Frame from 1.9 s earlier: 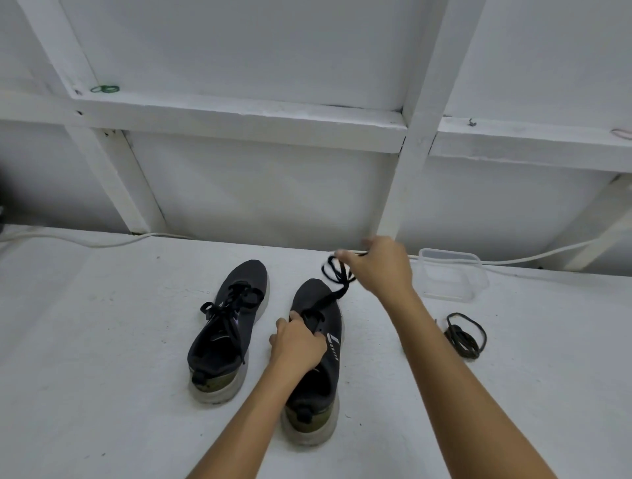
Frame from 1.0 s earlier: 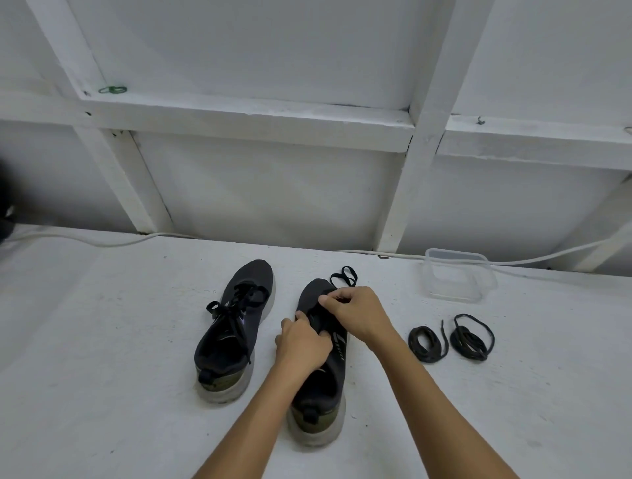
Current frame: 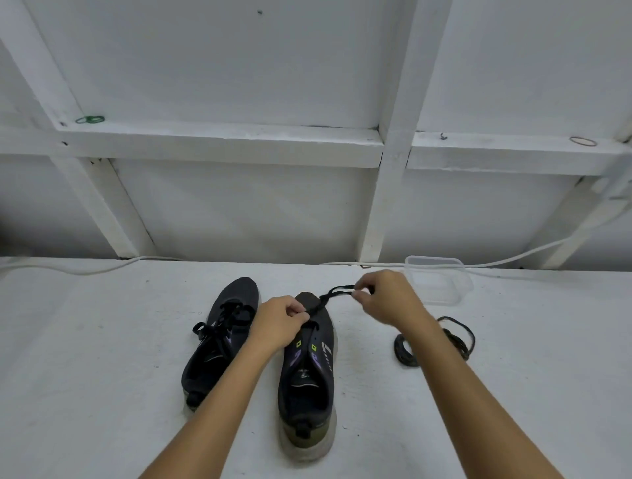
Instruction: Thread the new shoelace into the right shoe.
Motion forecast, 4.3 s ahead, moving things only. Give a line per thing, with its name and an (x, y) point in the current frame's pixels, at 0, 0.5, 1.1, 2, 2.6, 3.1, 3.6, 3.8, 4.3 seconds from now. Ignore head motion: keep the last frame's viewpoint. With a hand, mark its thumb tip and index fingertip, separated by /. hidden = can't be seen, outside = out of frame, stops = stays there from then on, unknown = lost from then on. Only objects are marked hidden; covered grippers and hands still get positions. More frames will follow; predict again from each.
flat black shoelace: (333, 293) (359, 294) (347, 298) (350, 298) (339, 309) (339, 314) (308, 305) (359, 298) (355, 296)
left hand: (305, 312)/(306, 313) (302, 299)/(299, 290) (299, 316)/(293, 294) (304, 314)/(303, 304) (290, 313)/(282, 311) (285, 307)/(276, 319) (263, 296)/(256, 315) (284, 300)/(277, 318) (289, 300)/(283, 319)
right hand: (355, 288)/(355, 292) (304, 321)/(311, 312) (307, 325)/(309, 317) (313, 308)/(317, 311) (363, 312)/(359, 322) (351, 327)/(364, 303) (334, 310)/(334, 303) (293, 312)/(282, 308) (303, 303)/(292, 304)

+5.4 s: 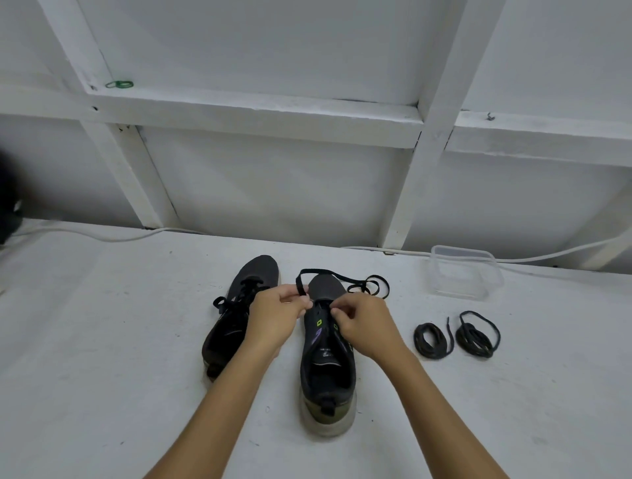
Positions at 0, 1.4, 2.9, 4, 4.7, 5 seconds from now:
flat black shoelace: (346, 279) (351, 281) (346, 279) (375, 298) (337, 276) (329, 285)
left hand: (305, 300)/(308, 290) (310, 312)/(321, 290) (314, 312)/(308, 313) (298, 290)/(300, 288) (313, 238)/(314, 241) (284, 313)/(272, 320)
right hand: (335, 310)/(328, 308) (323, 314)/(321, 317) (363, 310)/(355, 315) (338, 315)/(338, 322) stops

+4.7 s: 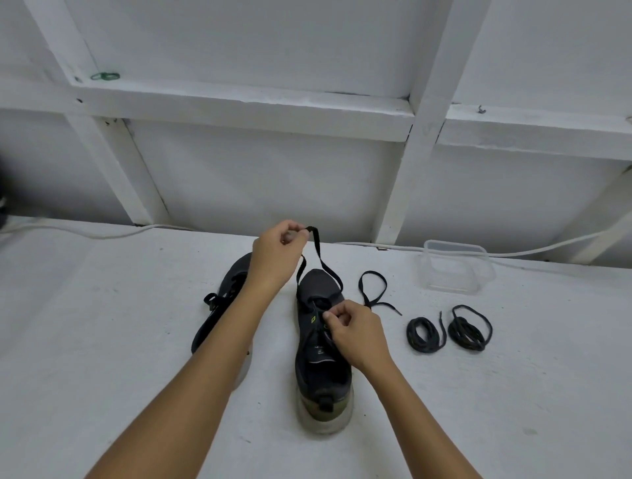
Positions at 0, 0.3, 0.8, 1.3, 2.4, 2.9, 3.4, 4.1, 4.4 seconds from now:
flat black shoelace: (329, 271) (321, 280) (339, 296) (337, 292) (358, 282) (326, 287) (349, 282) (327, 300) (354, 288)
left hand: (304, 232)/(305, 236) (275, 309)/(264, 316) (305, 317)/(313, 340) (301, 315)/(308, 332) (331, 258)/(334, 258) (297, 315)/(282, 308) (307, 316)/(313, 316) (305, 316)/(312, 324) (304, 316)/(310, 323)
right hand: (327, 312)/(327, 319) (327, 312)/(327, 319) (371, 286)/(360, 289) (334, 297)/(333, 308) (337, 317)/(335, 327) (343, 314)/(336, 325) (374, 257)/(367, 270) (331, 314)/(333, 323) (382, 254)/(384, 262)

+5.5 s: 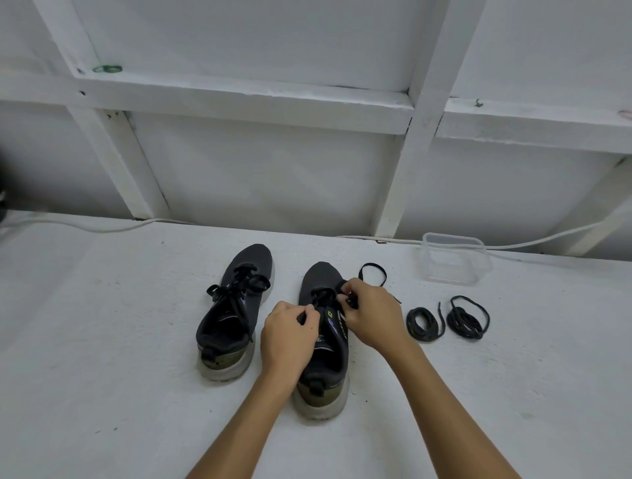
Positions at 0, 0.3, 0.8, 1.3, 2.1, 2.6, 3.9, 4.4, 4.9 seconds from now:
flat black shoelace: (345, 290) (357, 294) (340, 251) (308, 266) (335, 273) (290, 265) (312, 259) (329, 247) (317, 257)
left hand: (305, 305)/(309, 326) (314, 303)/(320, 287) (319, 283)/(320, 286) (231, 258)/(233, 261) (355, 284)/(349, 285) (344, 286)/(353, 271) (264, 227)/(268, 226) (293, 240)/(295, 215) (318, 298)/(323, 298)
right hand: (342, 296)/(342, 293) (352, 265)/(351, 274) (348, 250)/(350, 228) (342, 307)/(340, 300) (364, 257)/(363, 258) (352, 278)/(355, 294) (368, 299)/(361, 308) (351, 299)/(350, 305) (340, 296)/(335, 298)

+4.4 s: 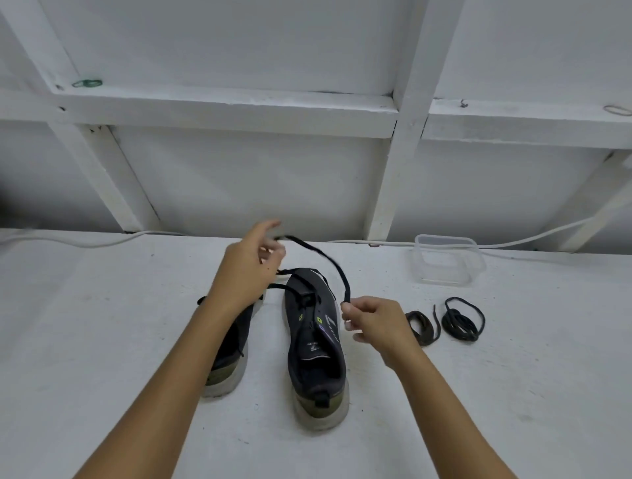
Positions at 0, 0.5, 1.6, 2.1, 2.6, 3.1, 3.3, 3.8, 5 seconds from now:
flat black shoelace: (318, 255) (307, 265) (309, 269) (355, 284) (354, 296) (350, 299) (336, 300) (335, 301) (295, 292)
left hand: (280, 249)/(282, 224) (309, 307)/(315, 306) (317, 308)/(321, 303) (313, 311)/(317, 312) (313, 309)/(316, 310) (306, 306)/(307, 312) (280, 276)/(287, 283) (310, 297)/(302, 308) (303, 314)/(297, 321)
right hand: (342, 306)/(342, 313) (332, 304)/(327, 305) (328, 308)/(324, 310) (431, 264)/(417, 263) (377, 292)/(397, 301) (335, 324)/(326, 340) (340, 323)/(339, 352) (343, 321)/(345, 353) (325, 323)/(319, 322)

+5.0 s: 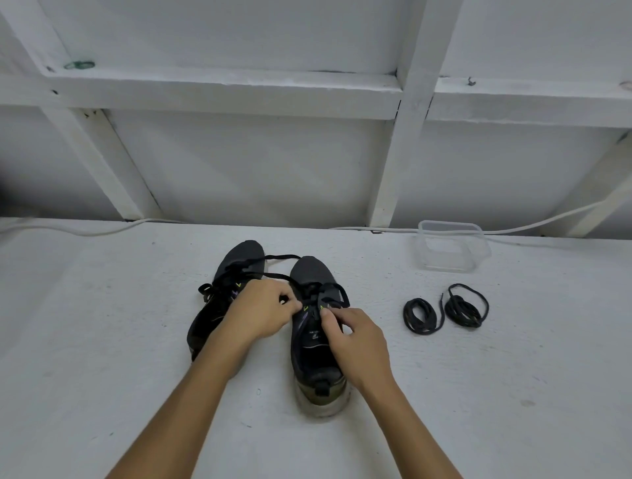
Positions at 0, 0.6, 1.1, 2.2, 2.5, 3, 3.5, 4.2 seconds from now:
flat black shoelace: (296, 278) (284, 267) (298, 249) (302, 239) (315, 251) (302, 270) (305, 266) (301, 262)
left hand: (304, 300)/(299, 308) (270, 226)/(269, 237) (297, 221)/(301, 221) (309, 246)/(323, 256) (294, 278)/(285, 294) (279, 257)/(274, 276) (267, 265)/(270, 281) (292, 265)/(294, 278)
right hand: (326, 309)/(321, 309) (323, 312)/(323, 310) (331, 252)/(323, 265) (313, 266)/(312, 285) (358, 258)/(347, 268) (336, 288)/(341, 258) (351, 268)/(353, 249) (302, 273)/(295, 270)

